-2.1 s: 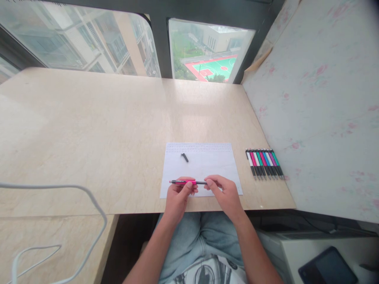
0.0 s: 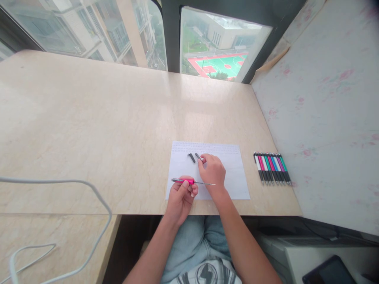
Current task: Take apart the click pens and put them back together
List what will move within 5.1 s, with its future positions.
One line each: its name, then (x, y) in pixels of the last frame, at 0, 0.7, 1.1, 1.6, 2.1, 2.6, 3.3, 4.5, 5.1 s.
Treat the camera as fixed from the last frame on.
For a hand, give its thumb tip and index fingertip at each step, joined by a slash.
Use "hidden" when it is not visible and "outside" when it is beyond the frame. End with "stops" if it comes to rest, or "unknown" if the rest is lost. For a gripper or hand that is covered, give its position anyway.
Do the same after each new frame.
pink pen barrel: (185, 181) (189, 182) (195, 185) (194, 183) (189, 182) (189, 182) (194, 185) (193, 182) (199, 183)
thin ink refill: (204, 183) (209, 185) (213, 185) (212, 185) (207, 181) (208, 182) (214, 187) (205, 163) (206, 163)
small metal spring: (212, 185) (219, 186) (223, 182) (228, 178) (233, 174) (219, 168) (201, 161) (201, 161) hidden
left hand: (189, 182)/(191, 181) (196, 183)/(198, 182) (203, 186)/(204, 185) (201, 185)/(202, 182) (196, 182)/(197, 180) (196, 182)/(197, 180) (204, 186)/(205, 184) (201, 183)/(202, 183) (208, 185)/(206, 184)
right hand: (201, 160)/(200, 160) (223, 179)/(214, 187) (220, 186)/(218, 189) (221, 188)/(219, 189) (233, 176)/(230, 178) (203, 159)/(200, 160) (221, 188)/(217, 192) (213, 168)/(209, 168) (213, 182)/(209, 185)

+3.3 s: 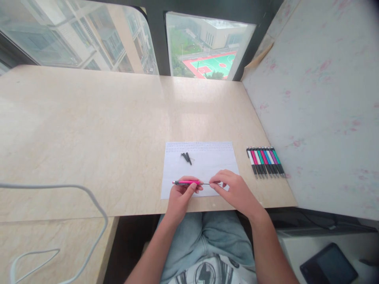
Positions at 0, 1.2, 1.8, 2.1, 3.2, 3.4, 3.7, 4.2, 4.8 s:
pink pen barrel: (186, 183) (185, 181) (191, 181) (196, 180) (186, 179) (187, 179) (191, 180) (199, 181) (201, 182)
thin ink refill: (207, 184) (198, 161) stops
left hand: (196, 183)/(197, 182) (192, 181)/(194, 181) (200, 183)/(199, 181) (206, 182)/(204, 182) (192, 179)/(193, 180) (195, 181)/(194, 180) (200, 183)/(196, 182) (202, 184)/(200, 181) (203, 185)/(200, 183)
right hand: (212, 184)/(209, 188) (205, 165)/(202, 166) (204, 179)/(202, 182) (210, 180)/(207, 182) (202, 159)/(199, 158) (205, 164)/(204, 163) (203, 179)/(201, 184) (209, 181)/(206, 184) (208, 182)/(203, 184)

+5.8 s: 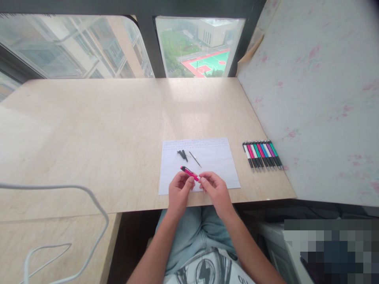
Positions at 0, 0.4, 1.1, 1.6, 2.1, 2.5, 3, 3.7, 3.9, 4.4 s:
pink pen barrel: (191, 174) (192, 174) (205, 157) (204, 156) (200, 156) (200, 156) (200, 156) (201, 155) (201, 153) (188, 167)
left hand: (192, 177)/(192, 177) (193, 179)/(195, 175) (194, 178)/(195, 174) (194, 178)/(196, 174) (194, 177)/(197, 174) (188, 180)/(190, 179) (188, 181)/(190, 178) (187, 181)/(191, 178) (192, 178)/(195, 176) (193, 168)/(195, 167)
right hand: (201, 179)/(199, 177) (199, 181)/(198, 182) (209, 163)/(208, 163) (216, 166)/(214, 164) (204, 162)/(202, 158) (214, 171)/(211, 173) (216, 172)/(213, 172) (205, 158)/(205, 159) (208, 158)/(205, 160) (198, 166)/(197, 168)

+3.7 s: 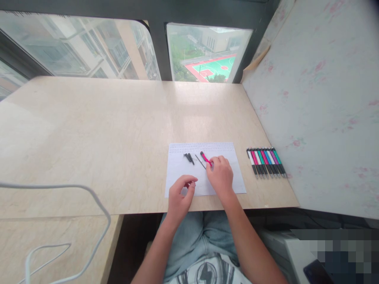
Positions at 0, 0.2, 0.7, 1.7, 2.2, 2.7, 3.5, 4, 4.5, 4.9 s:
pink pen barrel: (206, 159) (207, 157) (195, 171) (180, 172) (188, 174) (192, 175) (188, 175) (183, 175) (186, 176) (187, 176)
left hand: (193, 184)/(197, 182) (197, 182)/(200, 180) (199, 172)/(201, 171) (186, 173)/(185, 170) (195, 175)/(195, 174) (199, 177)/(199, 175) (194, 176)/(194, 174) (188, 177)/(189, 175) (193, 178)/(193, 174) (194, 178)/(194, 174)
right hand: (210, 163)/(210, 163) (213, 163)/(210, 164) (204, 170)/(202, 172) (204, 161)/(200, 160) (203, 178)/(202, 177) (206, 180)/(204, 179) (205, 178)/(203, 177) (197, 160)/(196, 161) (206, 178)/(205, 178) (213, 175)/(210, 175)

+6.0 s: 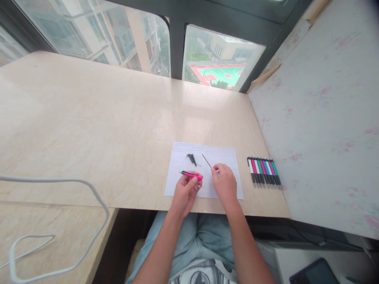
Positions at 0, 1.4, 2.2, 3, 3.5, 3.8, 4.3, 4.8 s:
thin ink refill: (208, 163) (212, 180) (211, 180) (210, 179) (210, 180) (210, 179) (213, 180) (215, 181)
small metal spring: (199, 166) (199, 166) (199, 166) (199, 166) (212, 173) (221, 178) (228, 182) (219, 183)
right hand: (214, 169)/(212, 172) (220, 183)/(217, 185) (214, 181)/(213, 183) (206, 183)/(206, 179) (202, 166)/(199, 167) (221, 177)/(221, 177) (230, 184)/(228, 184) (220, 185)/(217, 185)

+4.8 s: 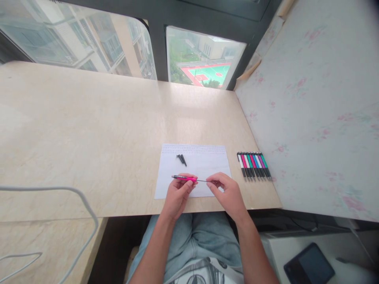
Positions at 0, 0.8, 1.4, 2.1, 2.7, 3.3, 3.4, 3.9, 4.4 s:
black pen grip section: (184, 160) (184, 160) (188, 159) (223, 180) (212, 180) (205, 179) stops
thin ink refill: (203, 181) (194, 180) (200, 181) (201, 179) (200, 179) hidden hidden hidden hidden
left hand: (192, 182)/(191, 178) (184, 179)/(185, 177) (186, 179)/(186, 177) (189, 179)/(189, 176) stops
right hand: (209, 183)/(207, 183) (197, 175)/(194, 172) (194, 163)/(194, 164) (229, 183)/(228, 181) (219, 184)/(216, 182) (210, 183)/(207, 181) (209, 183)/(207, 181) (209, 179)/(209, 190) (208, 182)/(207, 187)

